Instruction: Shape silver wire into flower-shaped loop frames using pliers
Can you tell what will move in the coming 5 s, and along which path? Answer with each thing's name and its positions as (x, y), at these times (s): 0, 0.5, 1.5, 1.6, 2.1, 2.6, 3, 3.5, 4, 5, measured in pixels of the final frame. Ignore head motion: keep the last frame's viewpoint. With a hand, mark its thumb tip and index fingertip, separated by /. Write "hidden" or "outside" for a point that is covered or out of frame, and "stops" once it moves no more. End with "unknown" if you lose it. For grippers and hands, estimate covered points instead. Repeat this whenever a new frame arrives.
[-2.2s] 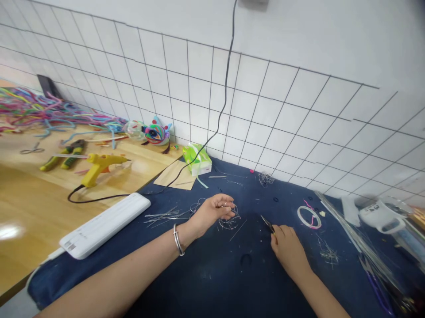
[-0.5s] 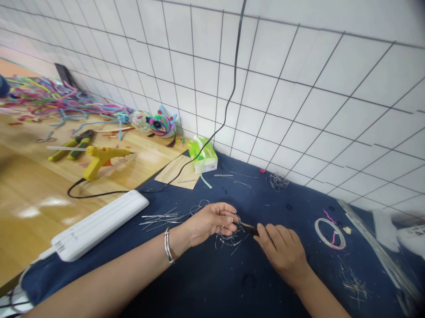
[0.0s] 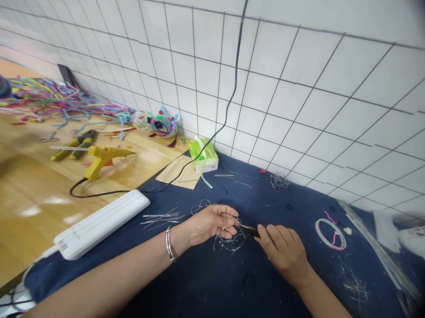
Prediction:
silver wire flower frame: (230, 235) (230, 236) (230, 238) (230, 238) (228, 236) (226, 230) stops
left hand: (235, 222)/(238, 216) (234, 222)/(238, 217) (235, 223)/(239, 217) (234, 223)/(238, 218) (234, 222)/(238, 216) (235, 224)/(238, 215) (233, 224)/(238, 215) (236, 225)/(241, 219) (238, 222)/(240, 222) (236, 214)/(236, 217)

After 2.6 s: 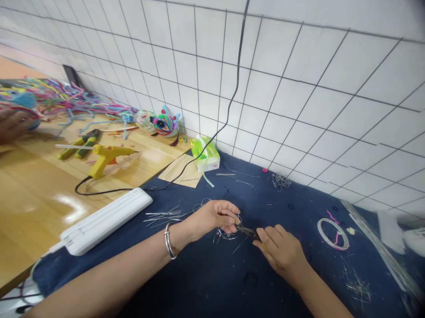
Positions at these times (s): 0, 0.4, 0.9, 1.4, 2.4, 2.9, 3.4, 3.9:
left hand: (237, 222)/(239, 213) (235, 222)/(240, 214) (238, 224)/(242, 217) (240, 220)/(242, 221) (238, 212)/(238, 215) (238, 212)/(237, 216) (233, 212)/(240, 211) (233, 216)/(242, 218)

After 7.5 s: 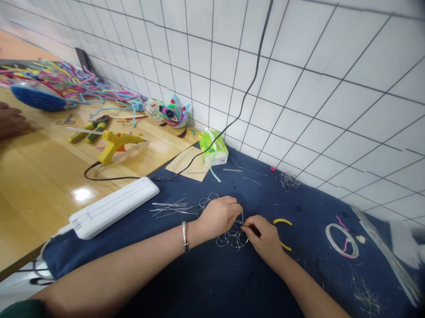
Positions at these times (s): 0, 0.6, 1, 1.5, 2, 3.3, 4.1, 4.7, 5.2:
yellow-handled needle-nose pliers: (272, 231) (272, 231) (272, 231) (272, 231) (272, 231) (275, 226) (263, 236) stops
left hand: (238, 212)/(239, 216) (238, 218)/(238, 222) (240, 210)/(242, 217) (244, 212)/(245, 215) (246, 213)/(244, 216) (242, 206)/(242, 214) (247, 211)/(244, 218) (248, 214)/(245, 221) (247, 216)/(247, 222)
right hand: (246, 227)/(246, 229) (245, 230)/(244, 233) (247, 227)/(246, 228) (251, 223)/(251, 226) (252, 225)/(250, 228) (277, 230)/(278, 229) (259, 246)/(262, 236) (259, 247)/(259, 236) (261, 244)/(259, 244)

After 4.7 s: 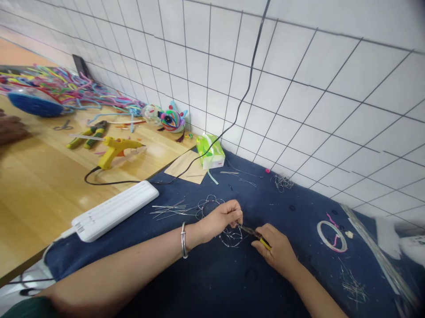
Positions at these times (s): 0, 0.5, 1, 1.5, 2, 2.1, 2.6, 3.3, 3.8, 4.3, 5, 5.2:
yellow-handled needle-nose pliers: (258, 235) (257, 235) (259, 237) (259, 244) (261, 251) (260, 248) (260, 237) (259, 238) (263, 237) (260, 240) stops
silver wire flower frame: (231, 234) (232, 233) (233, 234) (234, 238) (235, 242) (236, 239) (238, 232) (239, 235) (239, 234) (241, 239) stops
left hand: (244, 212)/(242, 219) (243, 214)/(243, 220) (245, 218)/(244, 224) (247, 222)/(245, 229) (247, 223)/(244, 230) (246, 220)/(243, 226) (245, 219)/(242, 223) (243, 215)/(242, 220) (239, 210)/(238, 213) (241, 217)/(239, 220) stops
right hand: (255, 243)/(255, 234) (257, 241)/(255, 241) (258, 239)/(256, 251) (262, 237)/(257, 263) (265, 238)/(254, 264) (265, 240)/(253, 260) (259, 245)/(255, 237) (259, 247)/(256, 235) (261, 245)/(258, 237) (258, 249)/(255, 239) (256, 250)/(254, 243) (257, 250)/(254, 243)

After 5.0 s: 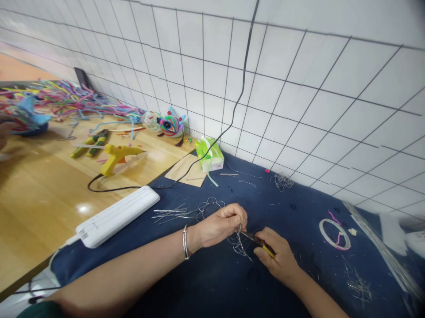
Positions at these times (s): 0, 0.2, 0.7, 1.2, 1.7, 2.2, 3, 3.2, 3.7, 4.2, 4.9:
yellow-handled needle-nose pliers: (260, 242) (260, 242) (259, 244) (258, 246) (258, 244) (258, 244) (257, 245) (257, 245) (260, 241) (270, 222) (272, 222)
silver wire flower frame: (240, 240) (240, 240) (240, 246) (240, 248) (241, 248) (241, 249) (240, 251) (241, 251) (243, 245) (239, 223) (243, 249)
left hand: (241, 219)/(239, 222) (240, 218)/(238, 222) (241, 220)/(239, 223) (243, 221)/(240, 225) (242, 218)/(238, 223) (242, 217)/(237, 223) (243, 220)/(239, 224) (244, 219)/(240, 226) (244, 216)/(241, 222) (239, 207)/(238, 211) (247, 235)/(247, 238)
right hand: (256, 250)/(255, 243) (257, 250)/(254, 244) (256, 251)/(253, 247) (255, 252)/(253, 250) (254, 252)/(252, 246) (256, 253)/(253, 245) (254, 253)/(253, 248) (254, 253)/(254, 249) (258, 248)/(256, 243) (268, 231)/(268, 218) (259, 249)/(251, 246)

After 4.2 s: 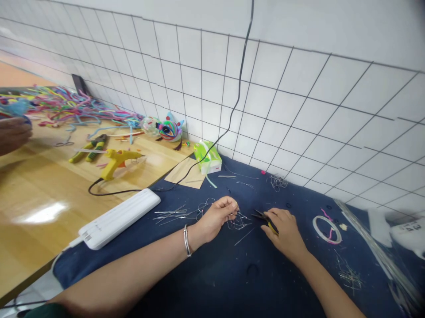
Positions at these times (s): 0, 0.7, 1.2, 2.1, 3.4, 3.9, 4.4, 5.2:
silver wire flower frame: (238, 220) (242, 243) (241, 259) (248, 259) (240, 250) (232, 239) (234, 235) (235, 244)
left hand: (237, 205)/(236, 209) (245, 230)/(245, 234) (236, 261)/(246, 258) (232, 253)/(236, 249) (252, 240)/(251, 245) (242, 220)/(241, 226) (242, 218)/(241, 222) (241, 225)/(243, 229)
right hand: (264, 228)/(264, 215) (256, 243)/(249, 241) (262, 266)/(248, 256) (267, 263)/(261, 245) (256, 250)/(251, 249) (245, 239)/(244, 237) (244, 232)/(245, 234) (247, 235)/(250, 232)

